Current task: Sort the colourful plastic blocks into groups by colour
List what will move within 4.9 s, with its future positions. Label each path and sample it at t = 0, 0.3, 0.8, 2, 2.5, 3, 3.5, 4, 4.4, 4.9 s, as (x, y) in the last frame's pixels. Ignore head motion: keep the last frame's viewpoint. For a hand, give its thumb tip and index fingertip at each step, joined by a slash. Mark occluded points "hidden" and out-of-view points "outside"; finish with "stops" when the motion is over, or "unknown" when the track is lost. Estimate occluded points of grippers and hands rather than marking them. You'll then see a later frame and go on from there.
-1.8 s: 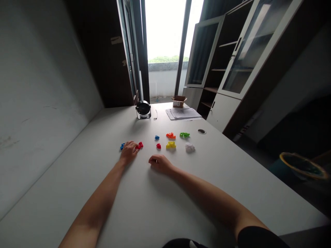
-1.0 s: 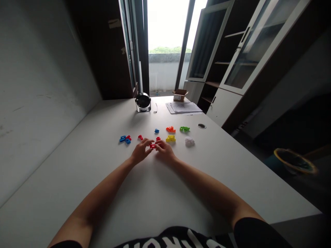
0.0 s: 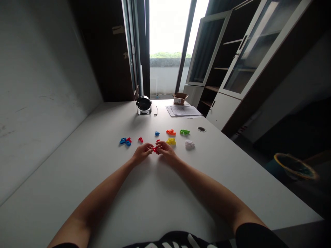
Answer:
red plastic block: (155, 149) (154, 149) (154, 148) (153, 147) (161, 139) (160, 139) (158, 142) (158, 141) (158, 141) hidden
left hand: (153, 149)/(154, 148) (153, 148)/(154, 149) (152, 149)/(152, 145) (149, 148)/(150, 147) (145, 147)/(148, 147) (145, 148)/(147, 148) (146, 148)/(148, 148) (146, 148)/(148, 148) (146, 148)/(148, 148) (142, 146)/(144, 146)
right hand: (157, 149)/(156, 145) (157, 150)/(156, 145) (157, 147)/(156, 146) (155, 151)/(154, 148) (162, 140)/(161, 139) (162, 142)/(160, 141) (159, 142)/(160, 143) (160, 142)/(159, 142) (159, 143)/(158, 142) (158, 145)/(156, 143)

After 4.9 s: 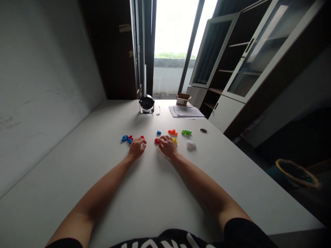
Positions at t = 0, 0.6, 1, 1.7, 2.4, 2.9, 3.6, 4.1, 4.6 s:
red plastic block: (131, 138) (131, 137) (137, 139) stops
blue plastic block: (129, 141) (130, 140) (135, 142) (132, 141) (132, 141) (134, 140) (142, 145) (143, 145) (151, 145)
blue plastic block: (126, 137) hidden hidden (132, 136) stops
left hand: (144, 144)/(146, 144) (133, 139)/(131, 136) (138, 142)/(137, 137) (134, 141)/(132, 135) (134, 141)/(132, 136) (135, 140)/(134, 135) (143, 147)/(145, 143) (144, 146)/(147, 141) (150, 146)/(151, 141)
right hand: (159, 144)/(157, 142) (158, 146)/(156, 144) (158, 146)/(156, 144) (157, 146)/(155, 147) (157, 147)/(155, 148) (156, 147)/(156, 148) (156, 147)/(156, 149) (156, 147)/(155, 148) (155, 148)/(152, 142)

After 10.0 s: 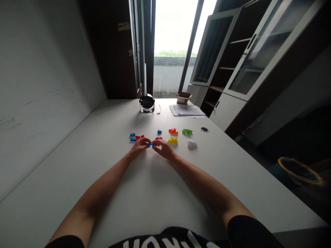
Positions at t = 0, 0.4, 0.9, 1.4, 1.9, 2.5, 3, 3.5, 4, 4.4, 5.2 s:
blue plastic block: (151, 144) (150, 146) (160, 130) stops
left hand: (151, 146)/(151, 142) (151, 146)/(151, 143) (149, 147)/(152, 144) (150, 148)/(153, 146) (151, 148)/(154, 147) (151, 149)/(154, 148) (137, 140)/(137, 136) (139, 141)/(138, 138) (139, 141)/(140, 137) (141, 142)/(142, 138) (142, 140)/(143, 135)
right hand: (153, 147)/(152, 145) (152, 149)/(151, 148) (161, 133)/(160, 132) (163, 130)/(161, 129) (160, 132)/(159, 130) (159, 132)/(159, 131) (149, 138)/(147, 137) (143, 146)/(141, 142) (145, 145)/(143, 145) (145, 146)/(142, 144) (146, 141)/(147, 143)

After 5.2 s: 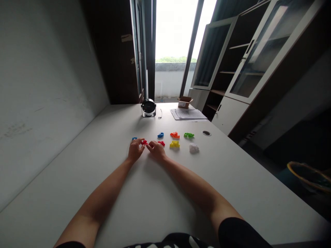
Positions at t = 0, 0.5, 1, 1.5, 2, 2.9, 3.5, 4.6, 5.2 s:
red plastic block: (144, 143) (144, 143) (145, 144) (146, 143) (147, 143) (161, 139) (161, 139) (161, 142) (161, 143)
left hand: (144, 145)/(145, 139) (145, 145)/(146, 139) (143, 143)/(146, 142) (145, 144)/(147, 141) (146, 145)/(147, 143) (145, 147)/(148, 145) stops
right hand: (147, 145)/(149, 147) (148, 146)/(149, 146) (148, 147)/(146, 147) (149, 145)/(148, 142) (149, 144)/(149, 144) (163, 137)/(162, 139) (164, 137)/(162, 138) (161, 141)/(160, 141) (160, 139)/(159, 139)

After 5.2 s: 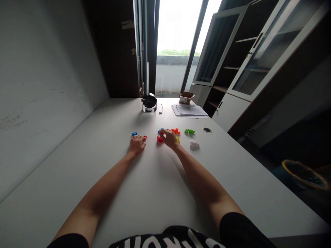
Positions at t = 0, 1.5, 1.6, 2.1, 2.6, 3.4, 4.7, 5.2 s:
red plastic block: (145, 138) (151, 141) (151, 141) (152, 142) (152, 141) (166, 137) (164, 139) (164, 139)
left hand: (144, 143)/(146, 141) (149, 142)/(151, 141) (148, 142)/(150, 140) (149, 143)/(151, 140) (148, 142)/(149, 141) (147, 142)/(150, 142) (137, 140)/(139, 134) (142, 141)/(142, 135)
right hand: (161, 134)/(160, 135) (153, 142)/(153, 141) (153, 143)/(153, 140) (153, 144)/(153, 141) (153, 143)/(152, 140) (167, 136)/(166, 136) (167, 134)/(164, 136) (154, 147)/(151, 148)

